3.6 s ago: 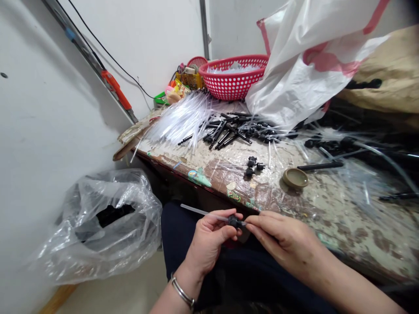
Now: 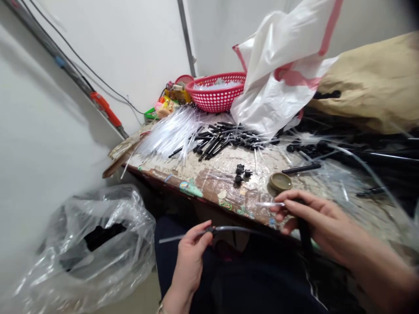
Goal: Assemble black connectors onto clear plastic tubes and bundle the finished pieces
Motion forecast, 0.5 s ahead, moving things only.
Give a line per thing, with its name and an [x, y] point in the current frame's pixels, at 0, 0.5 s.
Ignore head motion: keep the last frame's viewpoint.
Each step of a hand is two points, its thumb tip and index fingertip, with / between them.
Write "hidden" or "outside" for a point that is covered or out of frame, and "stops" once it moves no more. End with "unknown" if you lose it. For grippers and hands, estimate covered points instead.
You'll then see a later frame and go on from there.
black connector with short clear tube: [211, 230] [221, 221]
long clear plastic tube: [259, 233] [255, 221]
black rod with clear tube tip: [304, 229] [267, 223]
left hand: [210, 234]/[208, 224] [217, 219]/[219, 212]
right hand: [283, 201]/[276, 202] [251, 224]/[247, 223]

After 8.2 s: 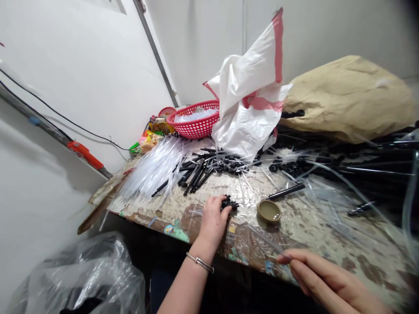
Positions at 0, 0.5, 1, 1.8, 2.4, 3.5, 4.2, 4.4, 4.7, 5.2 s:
long clear plastic tube: [245, 225] [278, 236] [270, 269] [290, 241] [310, 219] [246, 274] [242, 279] [242, 282] [243, 281] [238, 289]
black connector with short clear tube: [226, 202] [218, 229] hidden hidden hidden hidden hidden hidden hidden hidden
left hand: [228, 207]/[228, 198] [215, 220]/[214, 203] [243, 281]/[237, 243] [240, 281]/[232, 251] [227, 270]/[224, 247] [210, 278]/[214, 252] [210, 284]/[214, 258] [209, 283]/[213, 258] [208, 284]/[212, 259] [210, 291]/[214, 265]

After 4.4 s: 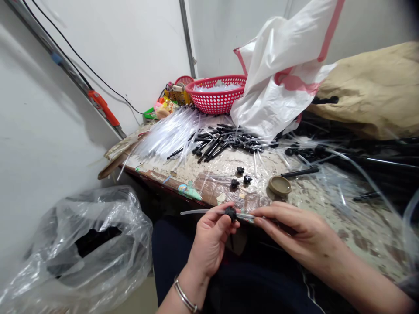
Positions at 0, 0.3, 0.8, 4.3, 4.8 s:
long clear plastic tube: [259, 219] [259, 219] [252, 226] hidden [250, 214]
black connector with short clear tube: [230, 214] [230, 214] [230, 218] hidden [215, 215]
black rod with clear tube tip: hidden hidden hidden [331, 210] [260, 212]
right hand: [260, 223]/[250, 219] [260, 222]/[250, 220] [252, 227]/[245, 231] [305, 176]/[302, 178] [250, 211]/[243, 213]

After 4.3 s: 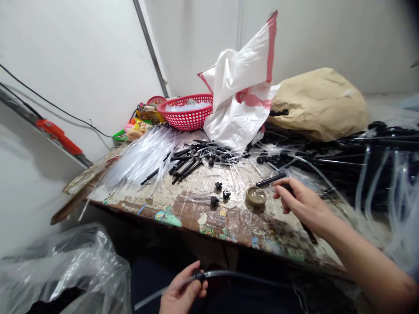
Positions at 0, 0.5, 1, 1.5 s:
black connector with short clear tube: hidden [195, 247] [196, 250] [201, 256]
black rod with clear tube tip: [301, 218] [237, 237] [235, 241] [237, 250]
right hand: [275, 188]/[273, 189] [227, 240]/[222, 241] [221, 245]/[219, 244] [215, 254]/[219, 253]

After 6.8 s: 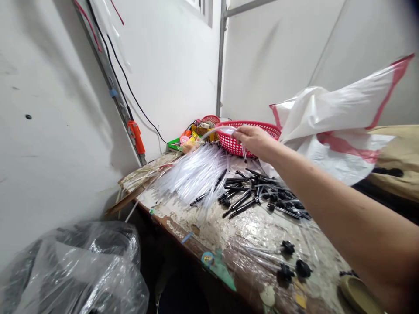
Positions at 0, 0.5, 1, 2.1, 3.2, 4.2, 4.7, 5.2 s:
long clear plastic tube: [229, 131] outside outside outside outside outside outside outside
black connector with short clear tube: [302, 269] [302, 269] [302, 269] [320, 265] outside outside outside outside
right hand: [233, 135]/[232, 142] outside unknown

